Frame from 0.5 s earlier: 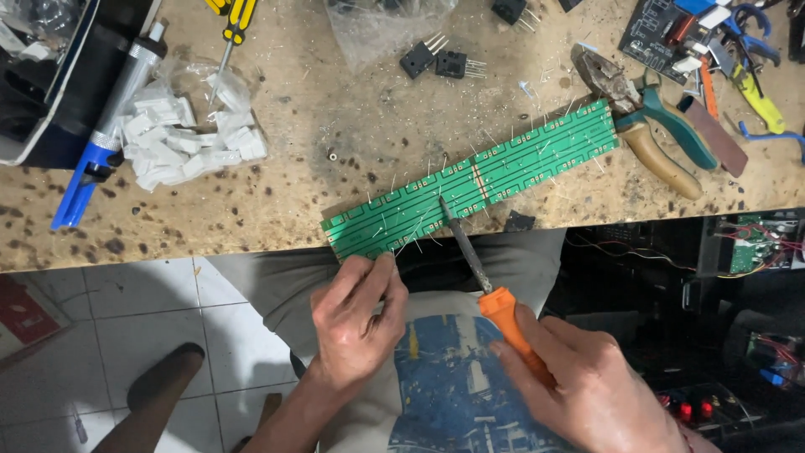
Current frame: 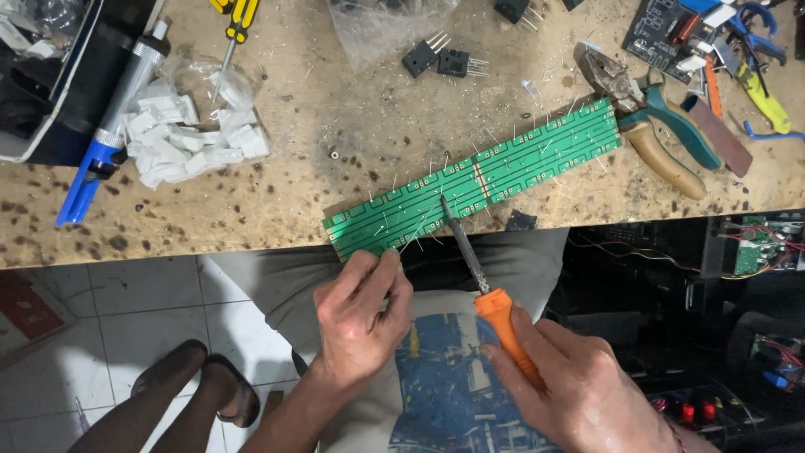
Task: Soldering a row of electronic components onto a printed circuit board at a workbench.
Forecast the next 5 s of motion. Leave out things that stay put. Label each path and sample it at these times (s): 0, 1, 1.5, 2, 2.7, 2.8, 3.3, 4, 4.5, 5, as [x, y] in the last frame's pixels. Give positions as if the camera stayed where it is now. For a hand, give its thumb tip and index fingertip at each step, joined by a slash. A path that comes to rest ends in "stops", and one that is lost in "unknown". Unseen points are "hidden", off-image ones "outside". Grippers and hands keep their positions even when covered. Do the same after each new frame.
orange-handled soldering iron: [491, 299] [554, 263] [544, 266] [542, 264] [560, 272] [574, 266] [575, 258] [572, 240] [553, 244] [502, 231]
thin solder wire: [401, 249] [399, 248] [393, 252] [390, 253] [384, 257] [384, 260] [385, 273] [299, 270] [319, 263] [326, 271]
left hand: [389, 261]/[401, 259] [389, 261]/[402, 257] [382, 261]/[389, 260] [378, 264]/[387, 261] [376, 269]/[384, 265] [374, 269]/[381, 264] [364, 290]/[375, 286] [294, 292]/[299, 279] [310, 281]/[318, 268] [315, 282]/[323, 269]
right hand: [491, 364]/[506, 313] [568, 308]/[572, 264] [567, 302]/[565, 258] [562, 302]/[565, 257] [585, 315]/[587, 268] [596, 305]/[601, 262] [595, 286]/[598, 254] [581, 261]/[586, 241] [567, 265]/[566, 240] [528, 259]/[522, 224]

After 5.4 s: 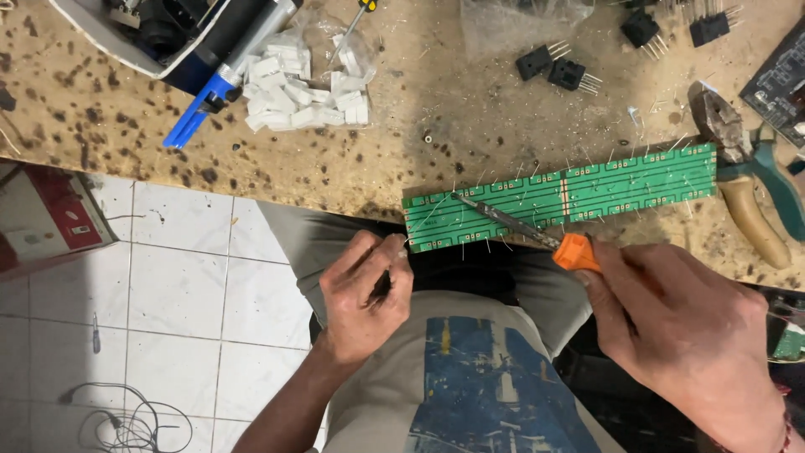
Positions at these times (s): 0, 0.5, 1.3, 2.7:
orange-handled soldering iron: [571, 252] [571, 251] [586, 255] [718, 254]
thin solder wire: [407, 238] [403, 238] [401, 238] [409, 261]
left hand: [390, 250]/[407, 246] [383, 250]/[399, 243] [383, 249]/[399, 241] [399, 280]/[405, 267]
right hand: [595, 297]/[596, 251] [591, 296]/[592, 255] [606, 307]/[613, 266] [713, 277]/[726, 266]

